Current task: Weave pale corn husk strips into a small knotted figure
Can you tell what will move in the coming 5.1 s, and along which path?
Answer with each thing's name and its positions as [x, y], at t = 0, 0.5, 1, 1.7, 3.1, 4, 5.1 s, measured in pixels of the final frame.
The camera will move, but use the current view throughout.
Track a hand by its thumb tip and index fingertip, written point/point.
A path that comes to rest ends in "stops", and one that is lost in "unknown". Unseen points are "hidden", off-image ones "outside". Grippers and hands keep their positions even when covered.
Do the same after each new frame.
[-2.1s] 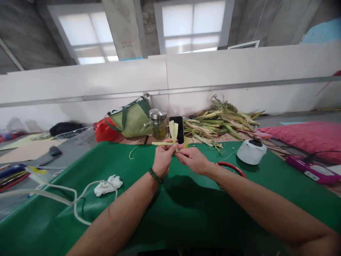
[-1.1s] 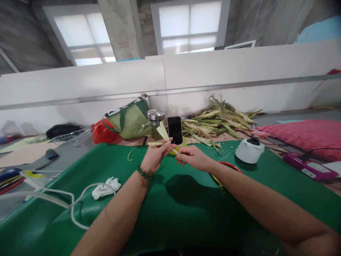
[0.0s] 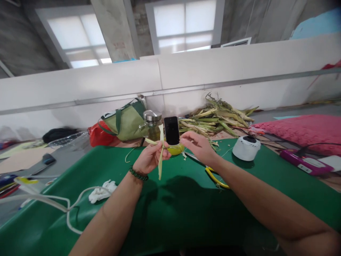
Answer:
pale corn husk strip bundle: [161, 146] [167, 147] [169, 148] [180, 146] [173, 147] [175, 147] [172, 146]
left hand: [165, 141]/[167, 146] [168, 144]/[172, 148] [172, 146]/[175, 148] [190, 149]/[186, 152] [179, 144]/[176, 148] [181, 146]/[178, 149] [177, 145]/[175, 145]
right hand: [181, 139]/[180, 144] [176, 150]/[173, 151] [175, 148]/[173, 152] [179, 139]/[185, 144] [186, 128]/[183, 138] [180, 139]/[186, 144] [177, 155]/[176, 148]

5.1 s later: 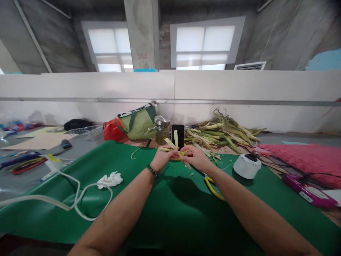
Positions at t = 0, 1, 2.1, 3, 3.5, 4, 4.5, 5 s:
pale corn husk strip bundle: [176, 150] [180, 148] [180, 152] [183, 152] [184, 154] [175, 146] [175, 145] [181, 151]
left hand: [182, 150]/[179, 150] [170, 139]/[184, 151] [187, 158]/[185, 160] [190, 155]/[188, 156] [190, 157]/[186, 158] [178, 143]/[175, 146] [174, 143]/[177, 144] [172, 149]/[185, 149]
right hand: [180, 159]/[180, 153] [189, 146]/[191, 153] [181, 154]/[183, 155] [185, 147]/[189, 153] [186, 146]/[187, 149] [178, 152]/[176, 160] [179, 153]/[177, 156] [187, 152]/[189, 156]

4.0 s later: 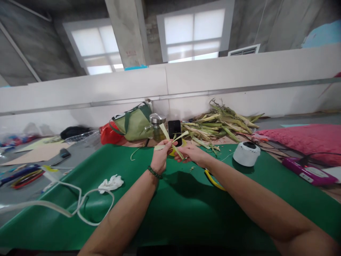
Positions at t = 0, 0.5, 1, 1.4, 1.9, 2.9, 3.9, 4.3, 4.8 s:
pale corn husk strip bundle: [172, 143] [172, 142] [178, 148] [180, 154] [178, 153] [184, 149] [176, 149] [176, 148] [176, 145]
left hand: [174, 140]/[171, 143] [170, 140]/[173, 141] [168, 147]/[181, 145] [183, 155]/[181, 156] [187, 154]/[185, 157] [183, 163]/[187, 152] [181, 147]/[179, 153] [180, 146]/[181, 148] [176, 145]/[176, 149]
right hand: [175, 148]/[175, 156] [177, 150]/[174, 153] [185, 147]/[187, 151] [186, 154]/[188, 156] [185, 151]/[186, 152] [188, 143]/[189, 139] [181, 154]/[180, 158] [180, 158]/[180, 162] [179, 153]/[179, 157]

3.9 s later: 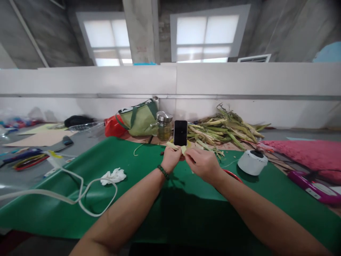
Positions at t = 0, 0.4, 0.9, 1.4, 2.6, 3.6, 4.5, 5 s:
left hand: [187, 147]/[185, 152] [187, 146]/[187, 149] [183, 144]/[182, 149] [188, 143]/[186, 145] [191, 156]/[190, 155] [188, 152]/[188, 153] [186, 147]/[185, 146] [187, 149]/[188, 146]
right hand: [188, 154]/[186, 158] [186, 158]/[185, 162] [186, 153]/[185, 156] [185, 152]/[184, 152] [183, 154]/[183, 146] [188, 155]/[185, 156] stops

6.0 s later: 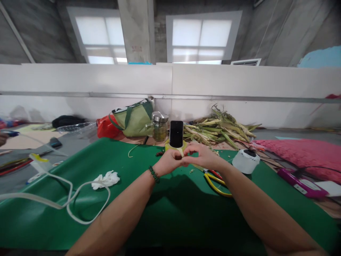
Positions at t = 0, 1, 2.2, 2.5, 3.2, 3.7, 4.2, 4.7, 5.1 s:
pale corn husk strip bundle: [180, 151] [178, 147] [178, 147] [177, 148] [176, 142] [177, 142] [180, 144] stops
left hand: [191, 163]/[185, 168] [187, 149]/[184, 149] [184, 143]/[182, 153] [180, 140]/[183, 145] [180, 142]/[181, 142] [180, 142]/[177, 141] [183, 144]/[178, 143] [184, 146]/[180, 145] [184, 146]/[182, 146]
right hand: [183, 158]/[186, 161] [185, 148]/[188, 153] [182, 150]/[179, 152] [181, 151]/[179, 152] [182, 151]/[177, 151] [182, 150]/[178, 151] [185, 145]/[184, 147] [187, 144]/[186, 147] [185, 146]/[183, 150]

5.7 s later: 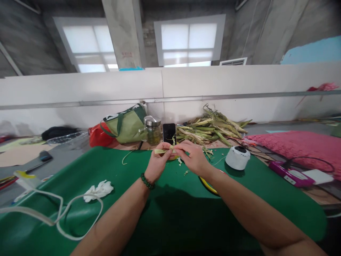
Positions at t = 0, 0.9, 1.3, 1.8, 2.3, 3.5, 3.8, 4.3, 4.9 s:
pale corn husk strip bundle: [170, 149] [173, 151] [172, 150] [173, 152] [172, 151] [175, 159] [174, 160] [173, 155] [173, 157]
left hand: [176, 148]/[172, 149] [179, 152]/[176, 152] [177, 150]/[174, 150] [180, 153]/[175, 153] [178, 153]/[173, 153] [179, 159]/[176, 157] stops
right hand: [176, 149]/[172, 151] [178, 148]/[177, 148] [178, 149]/[176, 146] [179, 149]/[177, 147] [176, 154]/[176, 151] [177, 159]/[177, 155] [177, 160]/[178, 156] [175, 155]/[180, 152] [175, 155]/[178, 154]

